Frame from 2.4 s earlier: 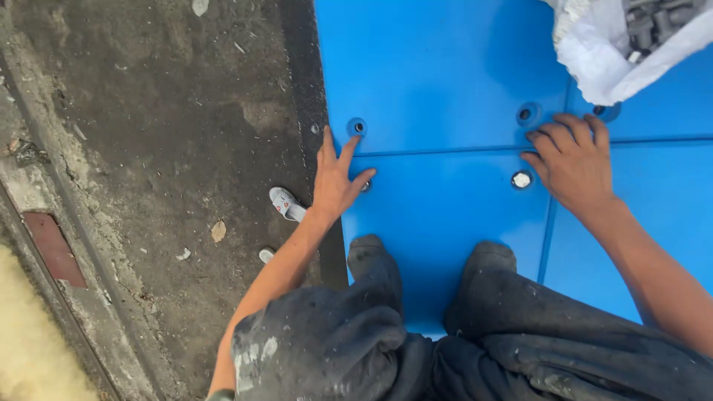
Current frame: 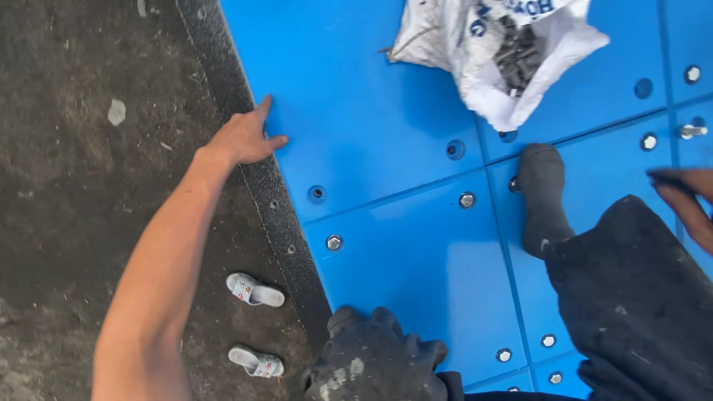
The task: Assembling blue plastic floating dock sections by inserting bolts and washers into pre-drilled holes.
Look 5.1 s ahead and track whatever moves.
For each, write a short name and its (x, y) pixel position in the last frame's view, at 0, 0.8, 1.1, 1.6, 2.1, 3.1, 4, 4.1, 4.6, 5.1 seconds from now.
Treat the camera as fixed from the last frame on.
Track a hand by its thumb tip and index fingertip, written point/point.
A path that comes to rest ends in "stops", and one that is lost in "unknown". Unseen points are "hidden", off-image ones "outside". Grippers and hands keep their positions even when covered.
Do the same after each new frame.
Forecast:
white woven sack of bolts: (496, 50) (513, 28) (471, 57) (477, 56) (477, 49) stops
silver hex bolt: hidden hidden hidden hidden (541, 72) (434, 167) (355, 214) (352, 214) (365, 229) (332, 198)
flat metal washer: hidden outside outside outside outside (455, 121) (360, 213) (361, 213) (375, 235) (338, 194)
left hand: (290, 138)/(264, 81) (525, 82)/(541, 58) (517, 66)/(516, 52) (526, 88)/(527, 76) (543, 46)/(532, 65) (426, 179)/(427, 174) (357, 229)/(354, 218) (358, 229)/(356, 218) (363, 236)/(364, 224) (304, 235)/(289, 232)
right hand: (659, 191)/(658, 180) (617, 36)/(617, 20) (572, 15)/outside (576, 9)/outside outside (473, 120)/(466, 119) (378, 222)/(352, 199) (374, 221)/(352, 198) (375, 246)/(351, 206) (340, 195)/(328, 192)

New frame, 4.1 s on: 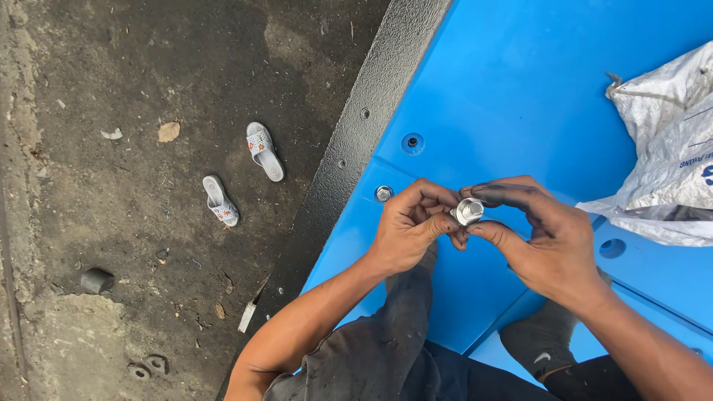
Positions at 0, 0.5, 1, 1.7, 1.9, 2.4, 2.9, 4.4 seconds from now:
silver hex bolt: (469, 209) (445, 219) (434, 159) (404, 148) (402, 149) (402, 149) (409, 145) (421, 148)
flat metal washer: (469, 211) (444, 229) (439, 158) (411, 147) (409, 148) (410, 147) (412, 146) hidden
left hand: (450, 220)/(453, 206) (434, 220)/(440, 209) (378, 166)/(368, 150) (387, 159)/(374, 144) (386, 158)/(373, 144) (387, 157)/(374, 143) (386, 155)/(375, 139) (408, 164)/(391, 141)
right hand: (476, 231)/(479, 193) (443, 243)/(457, 190) (440, 162)/(432, 148) (416, 152)/(416, 140) (417, 157)/(413, 143) (414, 146)/(422, 144) (418, 157)/(436, 139) outside

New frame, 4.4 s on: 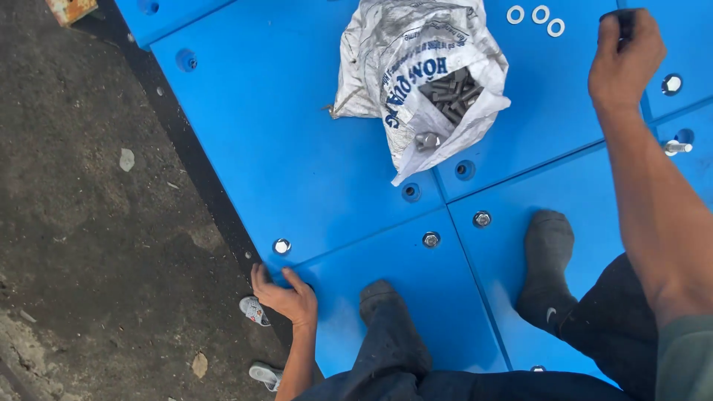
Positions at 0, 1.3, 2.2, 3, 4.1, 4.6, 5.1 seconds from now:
silver hex bolt: hidden (386, 205) (397, 253) (409, 196) stops
flat metal washer: (540, 14) (516, 76) (389, 253) (402, 198) hidden hidden hidden
left hand: (281, 268)/(258, 266) (392, 219)/(385, 209) (412, 269)/(386, 264) (386, 231)/(374, 212) stops
right hand: (625, 22)/(613, 28) (524, 75)/(530, 73) (407, 257)/(399, 244) (412, 196)/(418, 185) (411, 198)/(425, 187) (419, 199)/(430, 190) (416, 201)/(424, 187)

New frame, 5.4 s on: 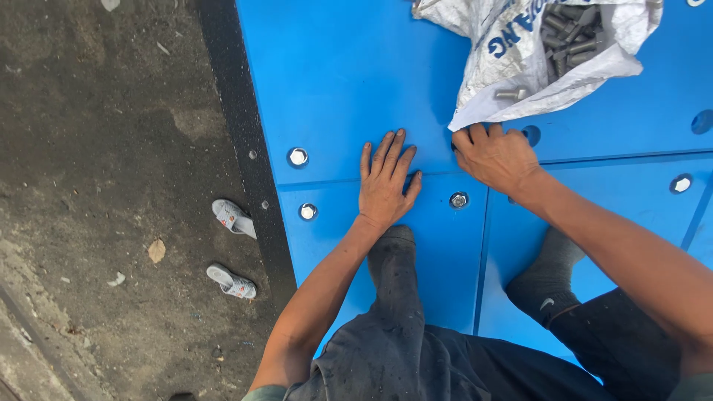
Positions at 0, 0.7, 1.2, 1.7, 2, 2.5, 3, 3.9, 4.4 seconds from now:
white woven sack of bolts: (540, 53) (528, 5) (547, 18) stops
silver hex bolt: (511, 95) (500, 101) (488, 107) outside outside outside outside outside outside
left hand: (418, 173)/(413, 149) (498, 101)/(515, 86) (492, 109)/(497, 87) outside outside (453, 39)/outside outside outside outside
right hand: (457, 154)/(467, 137) (557, 124)/(571, 127) (694, 11)/outside outside outside outside outside outside outside

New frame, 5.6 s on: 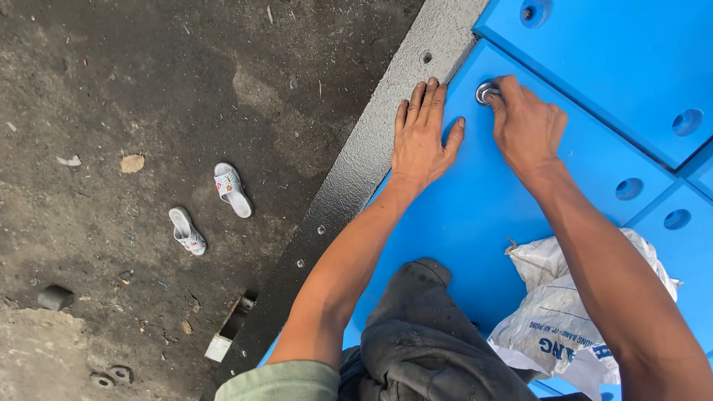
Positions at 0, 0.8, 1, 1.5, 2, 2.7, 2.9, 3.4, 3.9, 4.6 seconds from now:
white woven sack of bolts: (563, 312) (563, 312) (563, 312) (563, 312) (563, 312) (563, 312) (563, 312) (563, 312) (575, 298) (547, 280)
flat metal washer: (653, 323) (653, 323) (653, 323) (653, 323) (653, 323) (653, 323) (653, 323) (653, 323) (651, 323) outside
left hand: (461, 124)/(440, 85) (461, 122)/(441, 83) (461, 121)/(441, 82) (462, 122)/(442, 84) (461, 122)/(443, 84) (460, 122)/(442, 83) (465, 120)/(446, 82) (466, 122)/(443, 82) (560, 397)/(569, 396) (567, 327)/(588, 322)
right hand: (492, 95)/(499, 83) (488, 103)/(490, 90) (488, 102)/(494, 93) (487, 103)/(492, 93) (475, 96)/(504, 94) (475, 105)/(501, 87) (485, 90)/(494, 86) (522, 134)/(532, 135) (653, 331)/(676, 329) outside

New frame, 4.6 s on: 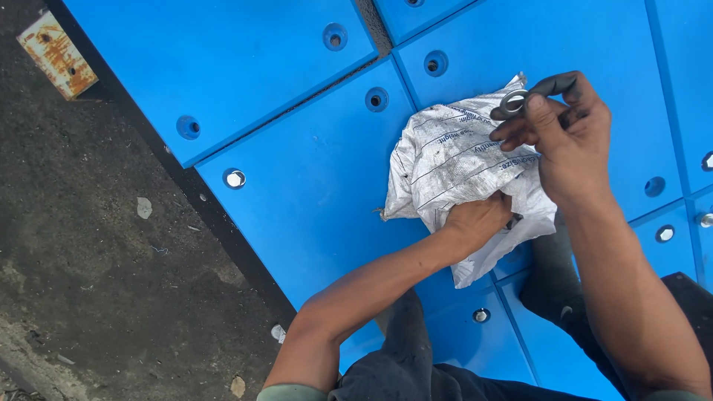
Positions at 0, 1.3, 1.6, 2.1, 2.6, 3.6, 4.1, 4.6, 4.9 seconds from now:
silver hex bolt: hidden (420, 305) (383, 212) (383, 201) (337, 214) (344, 212) (364, 199) (369, 198) (372, 179)
flat metal washer: (515, 102) (455, 164) (425, 177) (402, 193) (354, 174) (343, 199) (361, 193) (366, 194) (370, 176)
left hand: (491, 207)/(499, 185) (424, 301)/(438, 292) (382, 230)/(376, 213) (388, 223)/(376, 210) (341, 227)/(334, 220) (353, 227)/(342, 219) (367, 214)/(360, 211) (377, 205)/(367, 205) (351, 202)/(333, 201)
right hand: (534, 98)/(534, 95) (469, 156)/(472, 155) (438, 176)/(441, 172) (402, 210)/(405, 199) (384, 167)/(378, 151) (350, 199)/(341, 192) (365, 206)/(356, 184) (378, 194)/(368, 182) (375, 184)/(366, 173)

